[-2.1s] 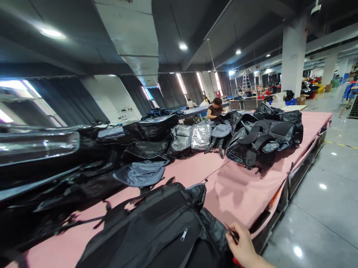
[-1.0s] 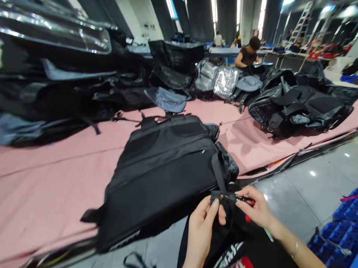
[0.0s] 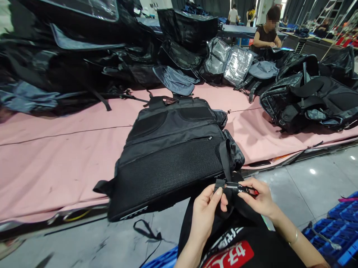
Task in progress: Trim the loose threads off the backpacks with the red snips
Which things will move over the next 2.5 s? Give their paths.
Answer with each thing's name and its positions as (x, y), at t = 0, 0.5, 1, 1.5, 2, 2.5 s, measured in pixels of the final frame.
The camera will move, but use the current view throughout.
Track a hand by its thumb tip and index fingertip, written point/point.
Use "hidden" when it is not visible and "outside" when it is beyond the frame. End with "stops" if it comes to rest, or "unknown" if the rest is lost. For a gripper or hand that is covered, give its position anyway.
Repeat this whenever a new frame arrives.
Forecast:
left hand: (222, 189)/(225, 189) (225, 191)/(227, 193) (223, 191)/(226, 190) (225, 193)/(226, 194) (226, 194)/(229, 200) (232, 199)/(233, 206)

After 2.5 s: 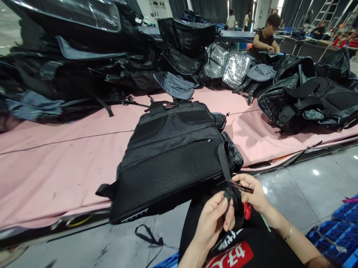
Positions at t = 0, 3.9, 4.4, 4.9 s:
black camouflage backpack: (171, 157) (177, 160) (177, 170) (174, 171)
red thread snips: (245, 191) (248, 171) (245, 170) (239, 177)
right hand: (239, 199)/(235, 185) (244, 161)/(245, 164) (245, 161)/(246, 164) (232, 167)/(235, 166)

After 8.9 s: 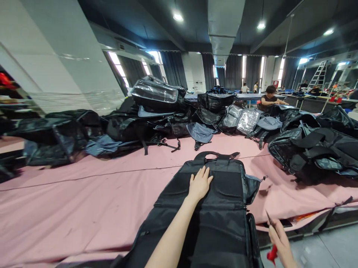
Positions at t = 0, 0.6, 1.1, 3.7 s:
black camouflage backpack: (204, 216) (199, 215) (197, 214) (217, 205)
red thread snips: hidden (238, 169) (231, 166) (283, 238)
left hand: (210, 177)/(209, 169) (206, 186)/(205, 177) (205, 187)/(204, 177) outside/(125, 245)

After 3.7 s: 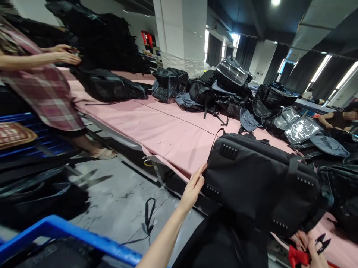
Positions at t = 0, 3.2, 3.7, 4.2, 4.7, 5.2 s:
black camouflage backpack: (263, 182) (266, 174) (253, 182) (255, 199) (260, 197) (258, 192)
red thread snips: (309, 252) hidden (314, 237) (321, 258) (326, 261) (323, 255)
right hand: (307, 237)/(301, 233) (288, 222)/(277, 205) (309, 215)/(307, 222) (313, 233)/(310, 235) (315, 235)/(313, 236) (316, 231)/(313, 233)

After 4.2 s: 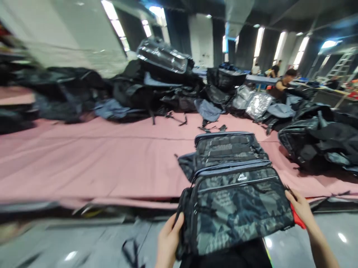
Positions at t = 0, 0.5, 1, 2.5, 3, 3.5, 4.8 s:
black camouflage backpack: (232, 194) (237, 188) (232, 187) (227, 183) (224, 171) (227, 162) (220, 165)
red thread snips: (295, 210) (299, 208) (296, 207) (281, 216) (277, 220) (271, 220) (260, 187)
left hand: (184, 215)/(185, 215) (177, 223)/(182, 216) (212, 217)/(217, 212) (192, 189)/(191, 190) unknown
right hand: (286, 194)/(284, 195) (287, 194)/(287, 194) (287, 192)/(286, 193) (275, 197)/(274, 203) (269, 200)/(270, 201) (264, 219)/(263, 206) (259, 190)/(256, 186)

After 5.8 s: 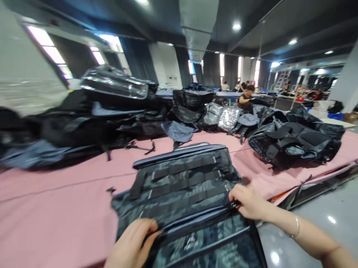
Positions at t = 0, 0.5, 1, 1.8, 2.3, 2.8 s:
black camouflage backpack: (187, 208) (188, 231) (187, 219) stops
red thread snips: (236, 204) (240, 210) (239, 217) (243, 196) (238, 186) (238, 188)
right hand: (243, 206)/(231, 202) (243, 204)/(237, 210) (237, 208)/(234, 212) (238, 201)/(235, 193) (237, 189)/(235, 185) (237, 189)/(234, 187)

